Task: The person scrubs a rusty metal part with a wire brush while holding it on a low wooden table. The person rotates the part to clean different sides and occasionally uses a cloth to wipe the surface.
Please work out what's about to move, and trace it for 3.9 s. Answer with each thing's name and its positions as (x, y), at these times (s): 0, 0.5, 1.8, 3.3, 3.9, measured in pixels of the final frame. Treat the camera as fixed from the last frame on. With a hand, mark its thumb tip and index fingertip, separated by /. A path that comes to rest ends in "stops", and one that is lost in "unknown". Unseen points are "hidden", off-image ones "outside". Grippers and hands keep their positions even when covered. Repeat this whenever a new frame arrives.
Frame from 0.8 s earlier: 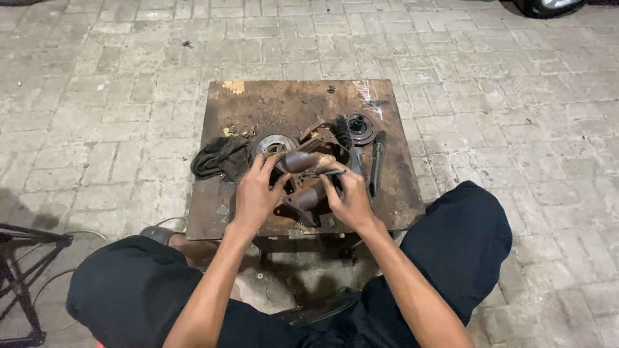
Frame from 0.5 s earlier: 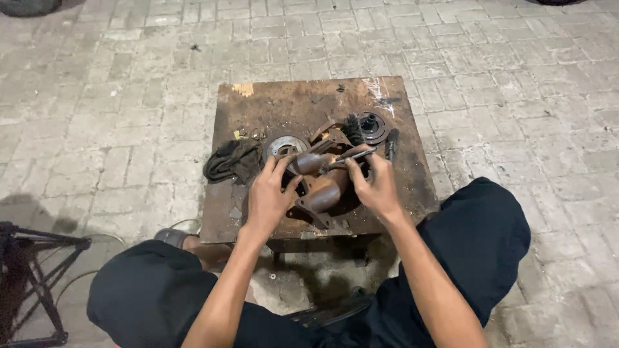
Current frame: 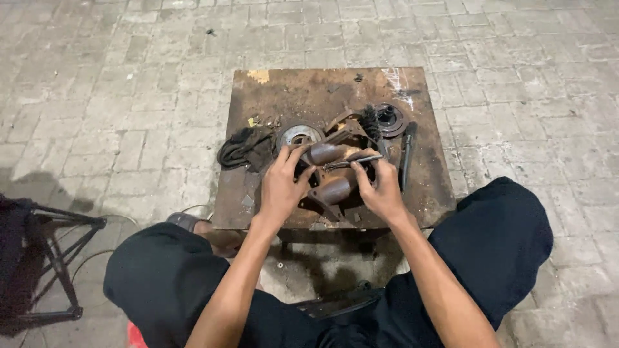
small metal-handled wire brush: (354, 161) (384, 150) (393, 159) (392, 157) (381, 151)
right hand: (356, 162)/(348, 159) (381, 151)/(378, 150) (383, 150)/(378, 154) (387, 148)/(384, 156) (370, 143)/(369, 149)

